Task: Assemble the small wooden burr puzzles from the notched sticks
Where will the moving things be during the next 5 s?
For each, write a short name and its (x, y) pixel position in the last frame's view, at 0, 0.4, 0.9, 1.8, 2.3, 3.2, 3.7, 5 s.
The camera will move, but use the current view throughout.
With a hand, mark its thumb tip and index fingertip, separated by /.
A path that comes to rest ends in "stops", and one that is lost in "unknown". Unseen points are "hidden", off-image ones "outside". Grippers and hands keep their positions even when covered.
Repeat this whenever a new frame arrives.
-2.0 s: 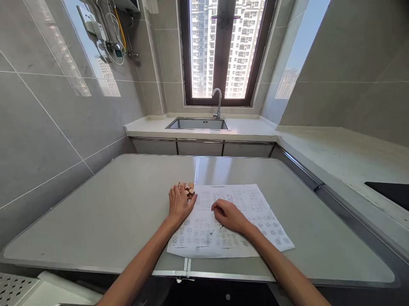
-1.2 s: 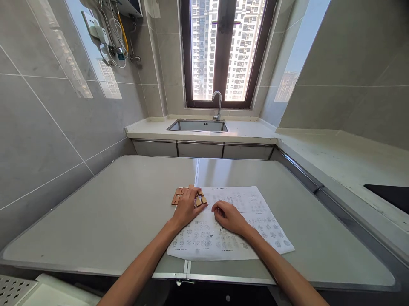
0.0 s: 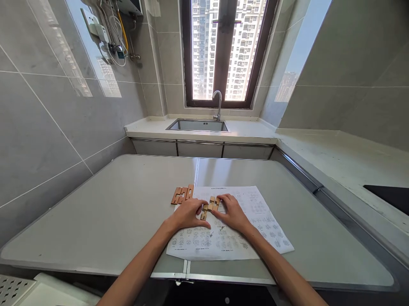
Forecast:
light notched wooden stick: (204, 213) (204, 209) (206, 204) (206, 208) (209, 204) (212, 207) (213, 210) (211, 212)
light notched wooden stick: (217, 204) (222, 203) (222, 201) (212, 210) (216, 199) (225, 203) (218, 212) (218, 215)
left hand: (211, 228)/(208, 207) (212, 224)/(209, 201) (212, 218)/(208, 197) (215, 226)/(214, 201) (209, 198)/(210, 198) (209, 199)/(215, 200) (212, 204)/(219, 204) (214, 208)/(219, 203)
right hand: (214, 210)/(216, 199) (222, 210)/(218, 195) (224, 200)/(223, 194) (217, 216)/(211, 210) (219, 201)/(218, 201) (225, 195)/(226, 200) (218, 204)/(222, 207) (215, 206)/(219, 209)

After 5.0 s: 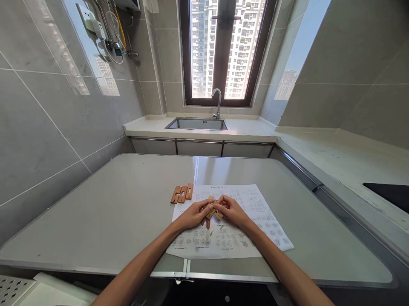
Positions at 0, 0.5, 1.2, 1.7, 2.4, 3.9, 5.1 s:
light notched wooden stick: (211, 211) (210, 208) (212, 205) (212, 200) (211, 201) (211, 201) (204, 193)
light notched wooden stick: (218, 213) (218, 213) (218, 208) (212, 207) (211, 207) (211, 207) (207, 197)
left hand: (214, 207)/(219, 201) (214, 210)/(218, 199) (217, 215)/(216, 198) (210, 203)/(214, 196) (209, 203)/(213, 199) (215, 213)/(212, 197) (211, 202)/(205, 188)
right hand: (214, 205)/(219, 208) (214, 204)/(220, 208) (217, 199)/(223, 205) (216, 201)/(214, 196) (217, 204)/(213, 202) (217, 202)/(214, 203) (211, 214)/(210, 208)

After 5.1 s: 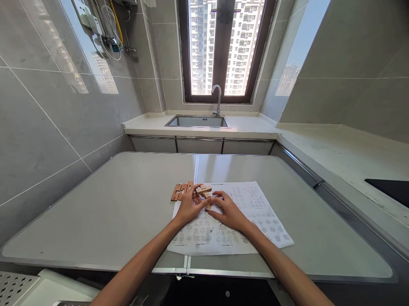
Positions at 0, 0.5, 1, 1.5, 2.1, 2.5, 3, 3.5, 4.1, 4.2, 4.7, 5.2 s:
light notched wooden stick: (204, 190) (205, 191) (208, 194) (208, 196) (209, 197) (209, 197) (209, 196) (211, 200) (233, 182) (238, 182) (254, 185) (254, 187)
light notched wooden stick: (206, 195) (208, 196) (211, 201) (212, 203) (213, 204) (214, 205) (213, 203) (213, 205) (233, 183) (238, 183) (253, 185) (254, 188)
light notched wooden stick: (208, 206) (214, 196) (214, 195) (214, 198) (214, 198) (214, 198) (214, 197) (215, 200) (234, 182) (240, 182) (256, 185) (255, 187)
left hand: (211, 200)/(204, 185) (213, 203)/(207, 186) (215, 209)/(211, 190) (215, 211)/(212, 191) (216, 212)/(212, 191) (217, 214)/(213, 192) (216, 211)/(213, 191) (215, 212)/(215, 191) (212, 205)/(213, 192) (212, 205)/(213, 194) (211, 204)/(213, 198) (211, 206)/(214, 203)
right hand: (211, 212)/(210, 205) (216, 198)/(220, 196) (220, 196)/(220, 196) (219, 196)/(218, 196) (219, 195)/(214, 194) (218, 195)/(214, 196) (218, 196)/(215, 202) (219, 195)/(222, 208) (234, 184)/(233, 189) (238, 184)/(237, 188) (253, 183)/(249, 187) (229, 188)/(231, 191)

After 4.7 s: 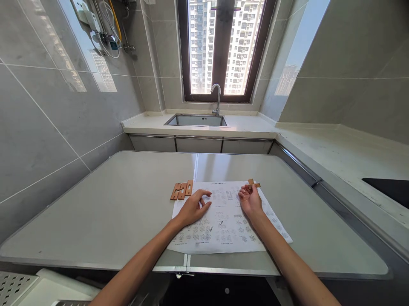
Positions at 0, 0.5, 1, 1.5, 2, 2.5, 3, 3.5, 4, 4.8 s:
flat brown notched wooden piece: (175, 191) (175, 191) (175, 191) (175, 191) (175, 191) (189, 193) (206, 196) (205, 196) (206, 196) (207, 194)
flat brown notched wooden piece: (182, 191) (182, 191) (182, 191) (182, 189) (182, 187) (208, 198) (208, 204) stops
flat brown slotted wooden piece: (189, 188) (189, 188) (189, 188) (189, 188) (190, 187) (214, 201) (217, 206) (218, 202) (225, 195) (218, 191)
left hand: (211, 203)/(213, 197) (211, 204)/(213, 202) (203, 197)/(207, 196) (194, 192)/(192, 186) (198, 195)/(192, 185) (210, 210)/(215, 194) (201, 195)/(196, 199) (203, 196)/(197, 201) (205, 196)/(200, 202) unknown
right hand: (252, 182)/(248, 186) (229, 187)/(231, 190) (226, 188)/(229, 192) (227, 189)/(228, 192) (226, 189)/(228, 193) (223, 189)/(225, 194) (216, 201)/(219, 194) (216, 207)/(218, 189) (220, 198)/(226, 188) (217, 202)/(220, 184)

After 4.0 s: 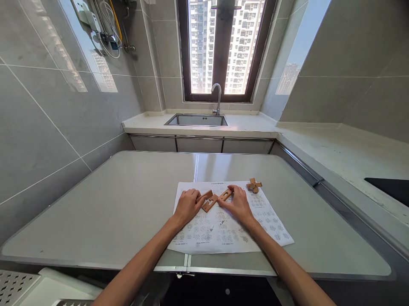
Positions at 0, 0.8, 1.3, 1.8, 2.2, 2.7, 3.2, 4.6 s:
flat brown slotted wooden piece: (225, 195) (218, 191) (216, 194) (217, 191) (216, 193) (214, 196) (214, 198) (210, 201)
right hand: (220, 198)/(227, 187) (217, 202)/(220, 184) (216, 208)/(216, 187) (218, 204)/(219, 185) (215, 206)/(217, 187) (214, 210)/(214, 190) (214, 212)/(213, 191) (210, 216)/(209, 195)

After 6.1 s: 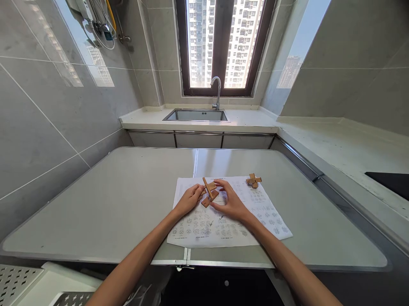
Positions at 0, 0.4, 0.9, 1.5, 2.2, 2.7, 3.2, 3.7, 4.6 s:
flat brown notched wooden piece: (209, 187) (202, 182) (199, 179) (197, 180) (205, 191) (205, 190) (209, 191) stops
flat brown notched wooden piece: (209, 199) (209, 200) (211, 198) (217, 180) (212, 185) (213, 185) (209, 188) stops
flat brown slotted wooden piece: (208, 189) (202, 182) (199, 178) (197, 178) (204, 186) (204, 185) (207, 189) stops
left hand: (205, 186)/(204, 195) (199, 182)/(201, 188) (198, 181)/(202, 185) (198, 181)/(201, 184) (205, 189)/(207, 194) (204, 189)/(202, 195) (210, 200)/(211, 202) (211, 197)/(208, 206) (207, 193)/(205, 205)
right hand: (212, 204)/(213, 182) (212, 202)/(209, 193) (212, 201)/(213, 201) (225, 182)/(221, 189) (221, 188)/(219, 194) (220, 188)/(216, 193) (216, 192)/(213, 194) (217, 191)/(213, 197) (215, 197)/(211, 202)

